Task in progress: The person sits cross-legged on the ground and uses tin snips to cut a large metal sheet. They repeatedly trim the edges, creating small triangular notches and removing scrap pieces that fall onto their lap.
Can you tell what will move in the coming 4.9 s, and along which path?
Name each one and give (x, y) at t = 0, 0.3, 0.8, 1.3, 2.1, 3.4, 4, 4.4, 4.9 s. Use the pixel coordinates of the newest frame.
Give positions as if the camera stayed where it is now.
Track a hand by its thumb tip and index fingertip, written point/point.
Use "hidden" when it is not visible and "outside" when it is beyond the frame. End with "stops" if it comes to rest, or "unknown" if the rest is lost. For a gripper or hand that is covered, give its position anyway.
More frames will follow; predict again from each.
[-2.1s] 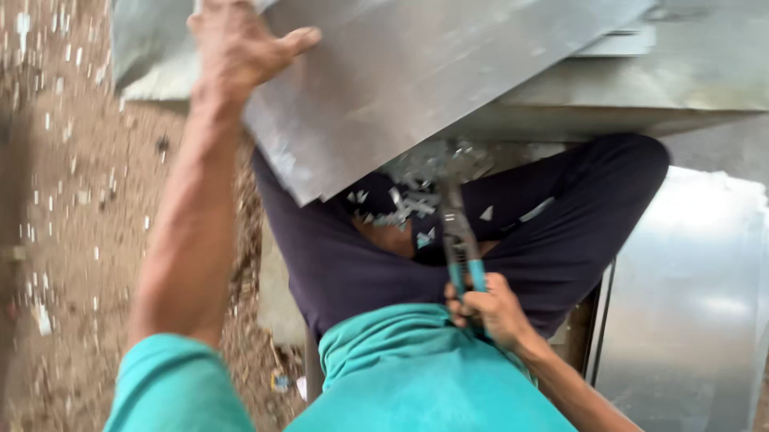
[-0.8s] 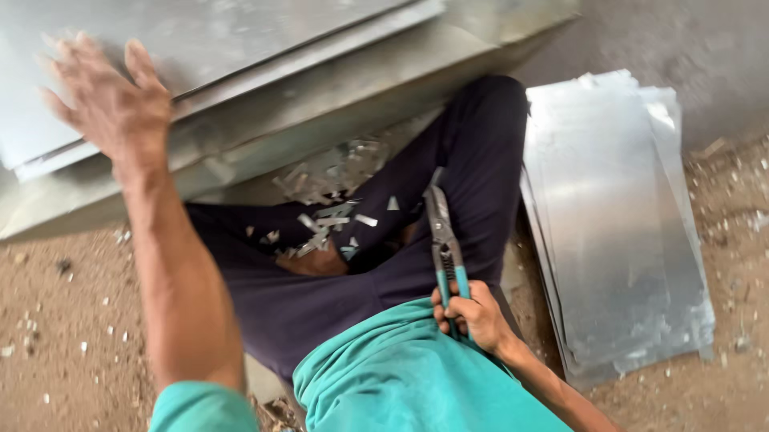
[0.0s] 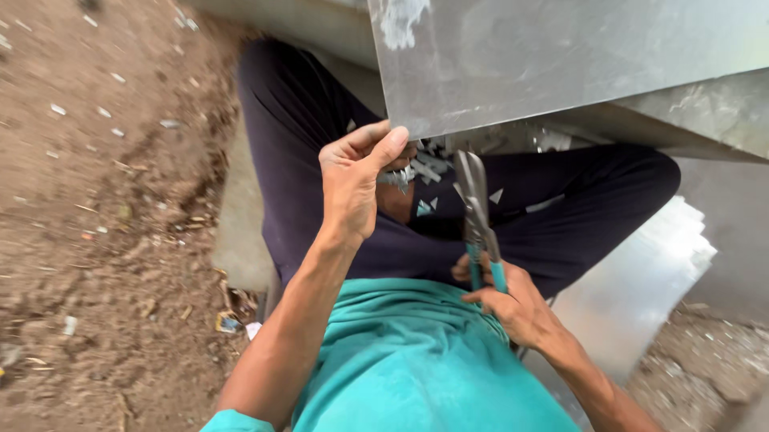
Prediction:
tin snips with teal handles: (478, 222) (475, 214) (517, 175) (525, 200) (522, 214) (547, 218) (519, 246) (510, 196) (504, 186)
large rectangular metal sheet: (553, 54) (543, 51) (521, 59) (528, 60) (588, 118) (491, 64) (515, 88) (514, 88) (503, 88)
left hand: (402, 137)/(403, 127) (409, 140)/(411, 123) (410, 149)/(375, 145) (423, 19)/(407, 56) (495, 133)/(498, 125) (585, 148)/(577, 141) (550, 114)/(541, 117) (479, 139)/(468, 100) (469, 135)/(455, 97)
right hand: (482, 296)/(467, 271) (493, 285)/(467, 249) (573, 221)/(554, 196) (576, 249)/(576, 245) (531, 279)/(512, 258) (524, 272)/(509, 252) (513, 303)/(505, 302) (535, 264)/(497, 219) (535, 255)/(497, 220)

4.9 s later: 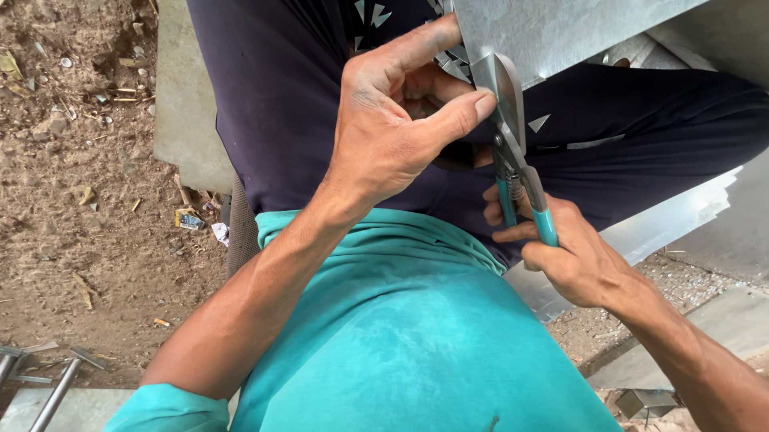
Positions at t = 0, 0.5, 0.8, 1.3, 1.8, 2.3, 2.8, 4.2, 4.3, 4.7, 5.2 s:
tin snips with teal handles: (514, 156) (504, 164) (522, 204) (543, 197) (563, 191) (560, 196) (573, 216) (502, 137) (504, 139) (535, 178) (530, 177)
large rectangular metal sheet: (553, 29) (546, 35) (530, 29) outside outside outside outside outside outside outside outside
left hand: (482, 100)/(473, 30) (486, 112)/(493, 62) (443, 88)/(429, 65) (590, 121)/(576, 113) (617, 141)/(604, 127) (652, 132)/(631, 119) (639, 139)/(635, 123) (451, 46)/(463, 40) (457, 33)/(461, 35) outside/(468, 69) (553, 111)/(550, 94)
right hand: (532, 255)/(495, 195) (527, 243)/(514, 227) (510, 268)/(499, 264) (500, 272)/(487, 225) (520, 257)/(518, 209) (556, 242)/(541, 247) (523, 263)/(514, 246) (503, 230)/(485, 209) (504, 228)/(488, 217) (532, 250)/(518, 224) (493, 252)/(487, 192)

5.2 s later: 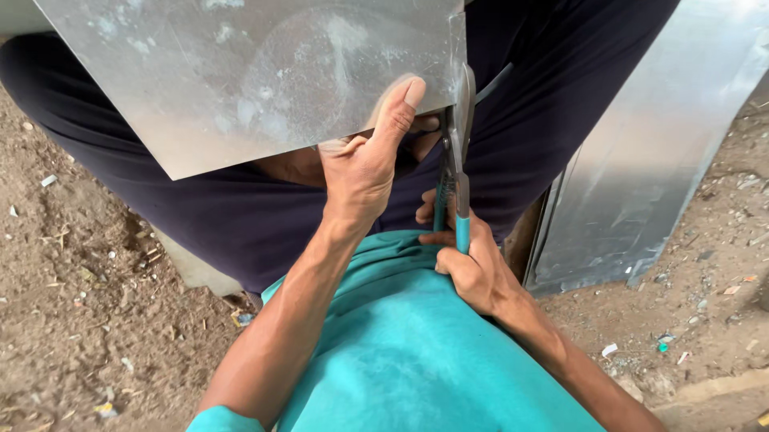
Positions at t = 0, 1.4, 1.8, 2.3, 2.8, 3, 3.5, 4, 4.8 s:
tin snips with teal handles: (455, 162) (450, 155) (463, 142) (354, 135) (409, 137) (443, 168) (447, 147) (515, 178) (523, 171)
large rectangular metal sheet: (264, 70) (231, 87) (297, 9) (255, 53) (308, 37) (338, 43) (357, 49) (370, 8) outside
left hand: (416, 102)/(413, 81) (251, 123)/(245, 100) (289, 129)/(274, 87) (214, 157)/(167, 115) (263, 147)/(235, 96) (348, 132)/(315, 85) (370, 126)/(349, 86) (396, 120)/(373, 78) (506, 93)/(516, 95)
right hand: (445, 259)/(425, 195) (502, 219)/(499, 207) (507, 217)/(479, 190) (422, 235)/(372, 193) (459, 232)/(428, 196) (463, 262)/(433, 207) (475, 223)/(461, 212) (521, 256)/(504, 247) (506, 254)/(481, 214)

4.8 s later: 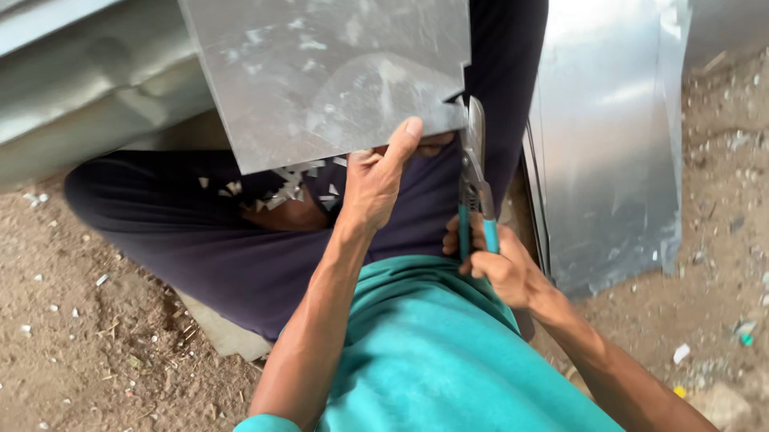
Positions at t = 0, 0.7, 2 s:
tin snips with teal handles: (475, 184) (476, 190) (400, 230)
large rectangular metal sheet: (330, 72) (345, 83) (385, 117)
left hand: (418, 126)/(433, 125) (435, 121)/(436, 110) (315, 200)/(305, 174)
right hand: (480, 259)/(453, 230) (474, 259)/(458, 240) (446, 297)/(422, 272)

